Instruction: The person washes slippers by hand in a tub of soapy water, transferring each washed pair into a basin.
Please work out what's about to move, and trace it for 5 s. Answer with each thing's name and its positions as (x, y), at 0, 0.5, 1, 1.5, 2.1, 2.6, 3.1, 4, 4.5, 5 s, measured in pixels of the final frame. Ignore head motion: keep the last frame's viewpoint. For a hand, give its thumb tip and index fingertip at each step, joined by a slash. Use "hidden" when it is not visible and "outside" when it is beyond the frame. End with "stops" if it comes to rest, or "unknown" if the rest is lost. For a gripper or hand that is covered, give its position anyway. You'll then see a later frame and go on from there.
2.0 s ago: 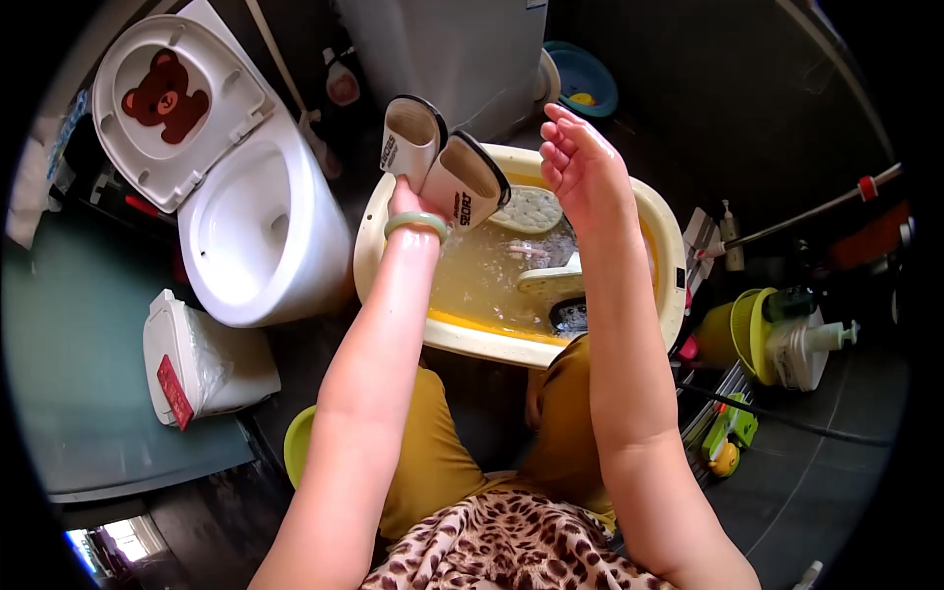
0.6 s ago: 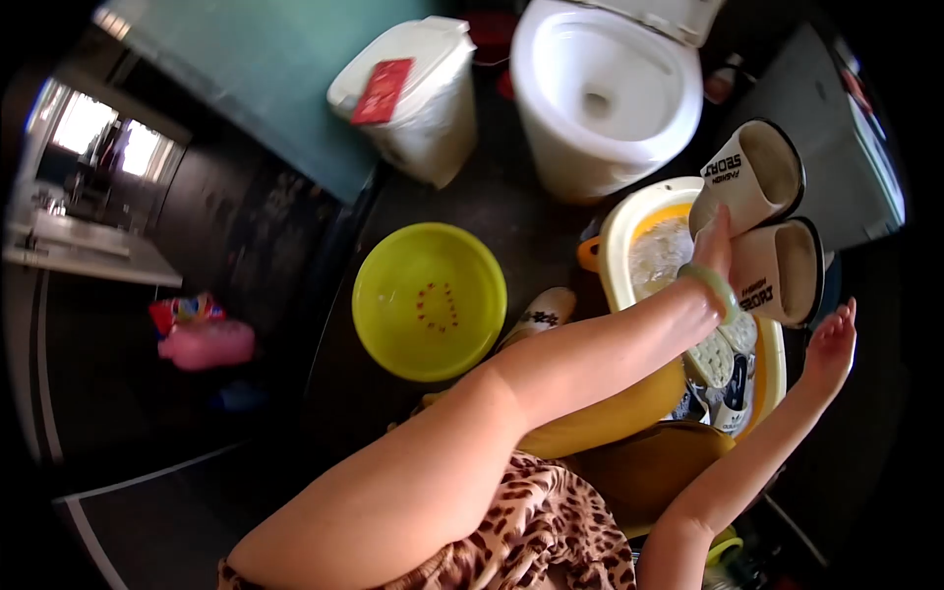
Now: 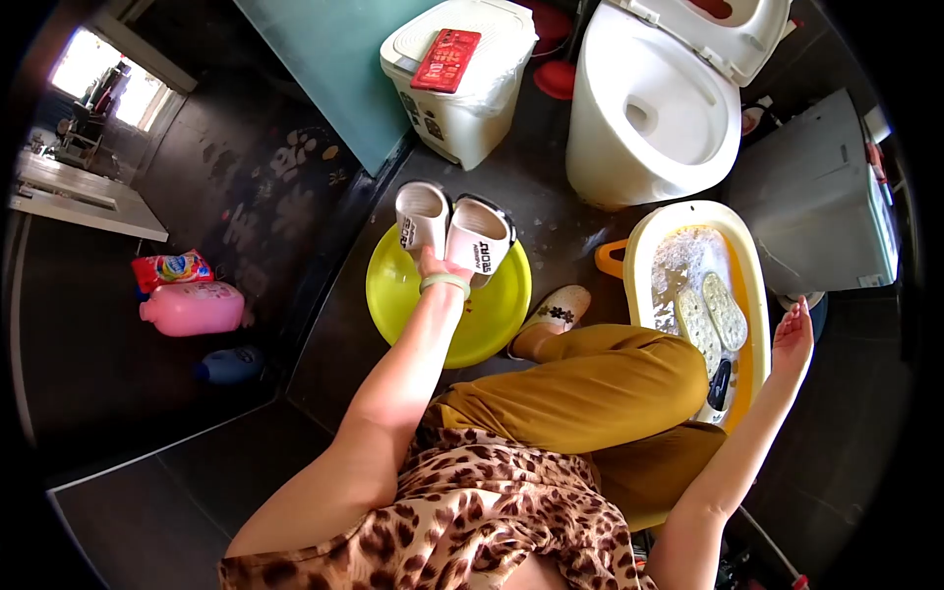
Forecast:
pair of white slippers with black lettering: (453, 232) (441, 229) (438, 230) (423, 221) stops
black and white Adidas slipper: (696, 398) (696, 398) (696, 398) (696, 398) (680, 381) (651, 364) (657, 359) (667, 352) (677, 373) (687, 399)
black and white Adidas slipper: (717, 392) (717, 392) (717, 392) (717, 392) (704, 389) (672, 388) (672, 383) (672, 374) (686, 393) (703, 417)
left hand: (410, 220)/(424, 205) (400, 221)/(421, 213) (399, 228)/(418, 230) (645, 198)/(647, 200) (669, 374)/(667, 361) (651, 365)/(649, 359) (652, 354)/(651, 351) (660, 355)/(655, 349) (672, 362)/(669, 350) (695, 383)/(708, 366)
right hand: (791, 290)/(789, 276) (785, 278)/(781, 269) (797, 295)/(792, 282) (811, 339)/(808, 328) (701, 404)/(710, 396) (662, 386)/(659, 385) (663, 382)/(660, 381) (662, 377)/(661, 372) (663, 381)/(659, 380) (705, 391)/(703, 388)

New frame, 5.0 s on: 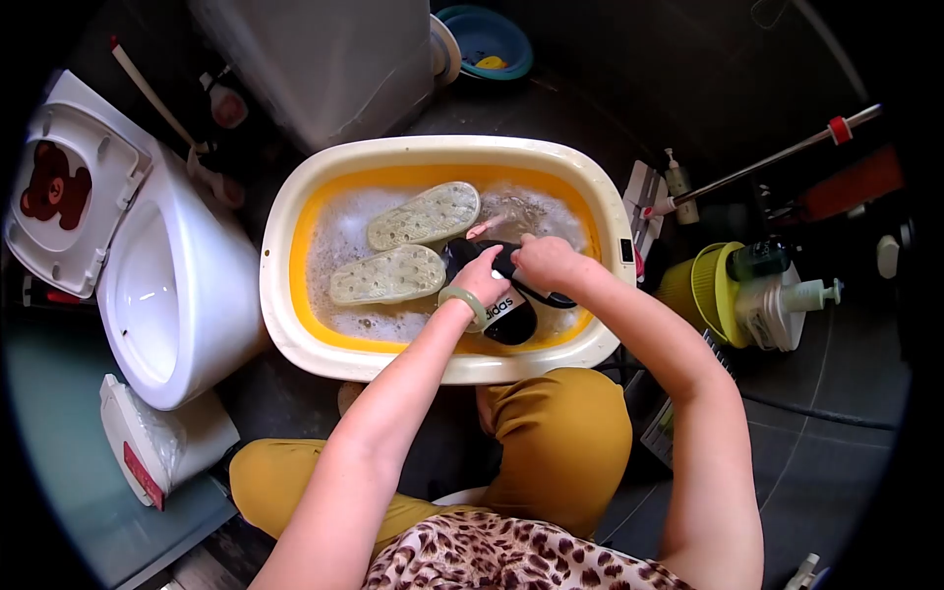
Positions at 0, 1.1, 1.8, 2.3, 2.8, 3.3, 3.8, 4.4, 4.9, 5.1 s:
black and white Adidas slipper: (494, 302) (488, 308) (507, 306) (465, 316) (464, 331) (515, 303) (390, 242) (308, 194) (281, 221) (269, 239)
black and white Adidas slipper: (537, 276) hidden (490, 269) (463, 265) (468, 291) (505, 248) (324, 169) (253, 197) (228, 222) (220, 238)
left hand: (495, 258)/(485, 223) (491, 265)/(483, 261) (499, 242)/(499, 246) (471, 261)/(467, 269) (462, 283)/(463, 288) (484, 221)/(489, 230) (300, 153)/(330, 149) (279, 171)/(309, 151) (264, 186)/(292, 170) (257, 193)/(285, 177)
right hand: (510, 246)/(510, 243) (486, 278)/(482, 272) (503, 239)/(489, 222) (572, 273)/(568, 260) (540, 268)/(536, 262) (612, 251)/(606, 240) (506, 133)/(488, 112) (369, 136)/(363, 118) (380, 128)/(370, 114) (388, 133)/(377, 116)

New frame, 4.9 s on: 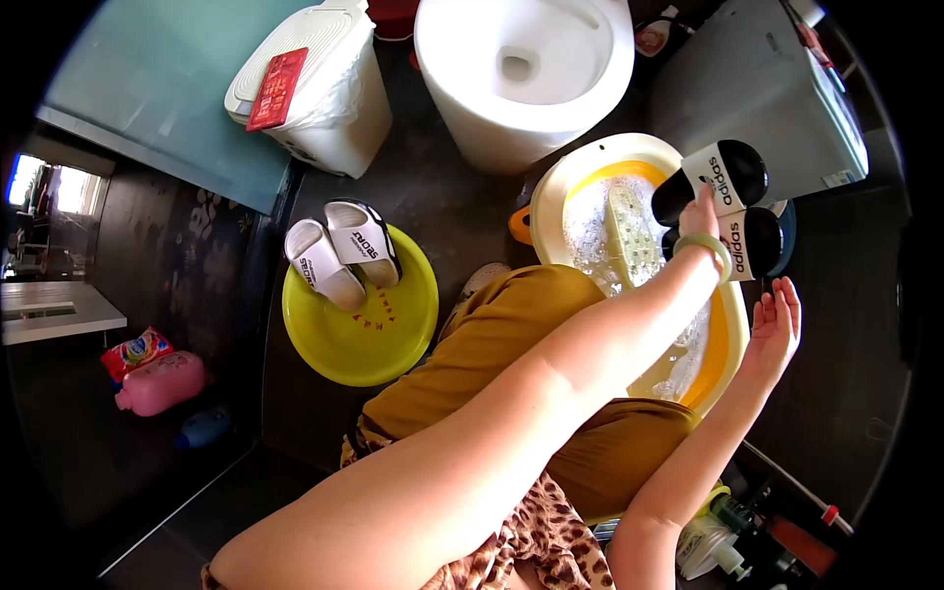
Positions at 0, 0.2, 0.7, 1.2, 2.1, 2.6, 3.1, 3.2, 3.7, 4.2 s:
black and white Adidas slipper: (736, 245) (735, 249) (752, 238) (388, 308) (387, 355) (386, 355) hidden hidden hidden hidden
black and white Adidas slipper: (711, 180) (710, 185) (722, 167) (350, 250) (411, 314) (406, 316) hidden hidden hidden hidden
pale green slipper: (678, 324) (678, 324) (678, 324) (678, 324) (678, 324) (678, 324) (678, 324) (678, 324) (657, 293) (650, 301)
pale green slipper: (631, 233) (631, 233) (631, 233) (631, 233) (631, 233) (631, 233) (631, 233) (631, 233) (584, 264) (600, 275)
left hand: (688, 161)/(703, 181) (690, 162)/(706, 185) (693, 149)/(710, 170) (318, 241)/(336, 242) (388, 280)/(392, 297) (381, 284)/(380, 294) (609, 208)/(622, 198) (605, 213)/(629, 209) (583, 225)/(599, 233) (591, 236)/(613, 239)
right hand: (772, 274)/(774, 260) (773, 284)/(777, 269) (771, 275)/(774, 259) (735, 228)/(737, 214) (747, 253)/(747, 244) (768, 310)/(772, 298) (715, 329)/(722, 313) (677, 338)/(686, 309) (642, 300)/(646, 270) (643, 304)/(643, 283)

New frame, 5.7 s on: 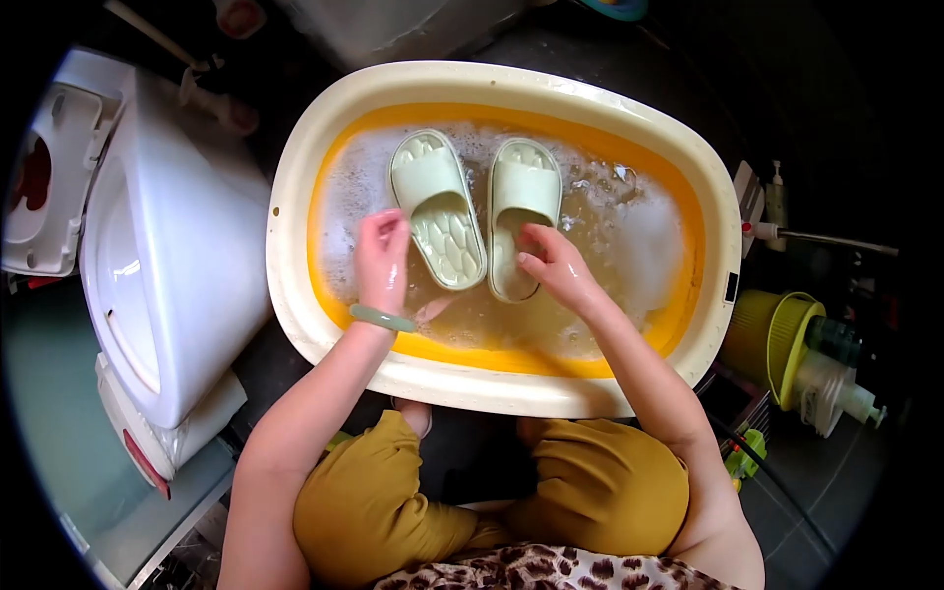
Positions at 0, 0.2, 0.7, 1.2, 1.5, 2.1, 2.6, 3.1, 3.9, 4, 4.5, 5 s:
pale green slipper: (522, 215) (509, 195) (522, 203) (535, 209) (543, 214) (578, 190) (551, 229) (563, 225) (791, 131) hidden (820, 551) (369, 163)
pale green slipper: (437, 206) (430, 182) (459, 202) (470, 202) (477, 202) (503, 193) (501, 219) (494, 211) (312, 32) (258, 0) (193, 46) (200, 114)
left hand: (391, 201)/(378, 188) (449, 181)/(429, 169) (468, 225)/(455, 200) (492, 215)/(477, 202) (508, 205)/(480, 188) (532, 228)/(524, 212) (521, 224)/(510, 227) (515, 235)/(499, 216) (470, 66)/(434, 12) (422, 12)/outside (317, 52)/(302, 20) (263, 94)/(238, 61)
right hand: (510, 233)/(515, 205) (494, 219)/(500, 188) (508, 228)/(507, 215) (512, 236)/(509, 216) (517, 244)/(513, 210) (557, 206)/(555, 199) (518, 233)/(524, 225) (517, 230)/(527, 227) (513, 133)/(459, 56) (490, 112)/(433, 23) (336, 267)/(314, 138) (526, 173)/(516, 134)

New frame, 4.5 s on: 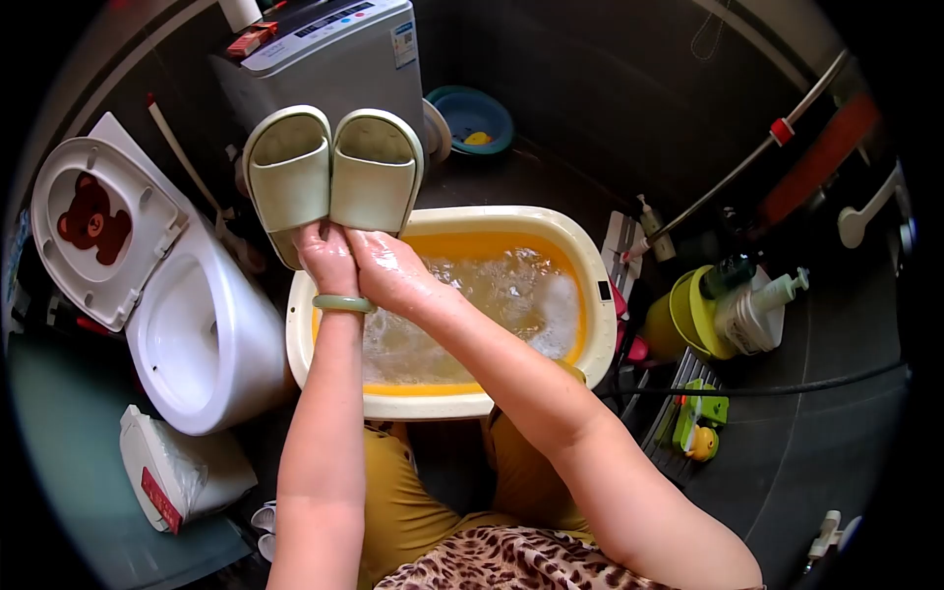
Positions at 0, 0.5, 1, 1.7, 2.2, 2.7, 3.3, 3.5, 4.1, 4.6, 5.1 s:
pale green slipper: (375, 177) (341, 220) (381, 219) (366, 164) (147, 490) (308, 553) (332, 534) (322, 548) hidden hidden (305, 560)
pale green slipper: (291, 180) (279, 212) (330, 200) (300, 182) (119, 456) (315, 577) (331, 572) (331, 580) hidden hidden (343, 588)
bright pink slipper: hidden hidden hidden hidden hidden hidden hidden hidden (599, 291) (601, 285) (638, 268)
bright pink slipper: hidden hidden hidden hidden hidden hidden hidden hidden (606, 336) (631, 343) (618, 313)
left hand: (322, 190)/(316, 179) (298, 209)/(287, 195) (321, 202)/(313, 186) (317, 186)/(315, 175) (165, 481)/(152, 453) (296, 571)/(302, 571) (320, 550)/(321, 545) (330, 543)/(336, 538) (258, 520)/(266, 521) (261, 532)/(264, 533) (191, 440)/(184, 430)
right hand: (335, 228)/(329, 202) (386, 213)/(385, 207) (383, 196)/(389, 185) (413, 179)/(415, 162) (365, 205)/(367, 190) (349, 228)/(348, 215) (365, 232)/(366, 221) (482, 172)/(475, 166) (600, 297)/(614, 285) (601, 290)/(602, 295) (634, 284)/(628, 284)

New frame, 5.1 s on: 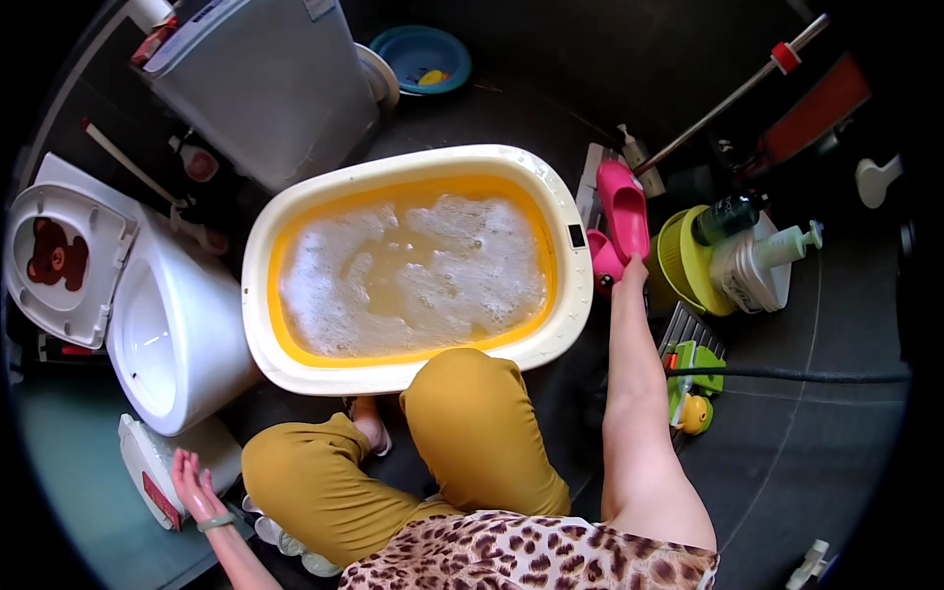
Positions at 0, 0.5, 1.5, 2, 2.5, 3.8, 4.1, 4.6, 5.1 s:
bright pink slipper: (622, 209) (639, 197) (469, 230) (436, 252) (444, 257) (397, 237) (399, 246) (399, 239) (418, 249)
bright pink slipper: (602, 260) (614, 252) (372, 265) (352, 265) (366, 272) hidden (399, 290) (382, 288) (371, 274)
left hand: (167, 438)/(163, 428) (160, 442)/(156, 430) (362, 273)/(338, 252) (368, 265)/(358, 238) (394, 290)/(384, 255) (357, 251)/(361, 261) (356, 255)/(359, 266) (354, 255)/(362, 269) (349, 252)/(357, 249)
right hand: (619, 228)/(613, 228) (630, 220)/(627, 216) (491, 260)/(503, 256) (422, 268)/(405, 220) (441, 271)/(439, 252) (389, 221)/(384, 229) (394, 241)/(391, 244) (368, 242)/(384, 240) (397, 235)/(403, 245)

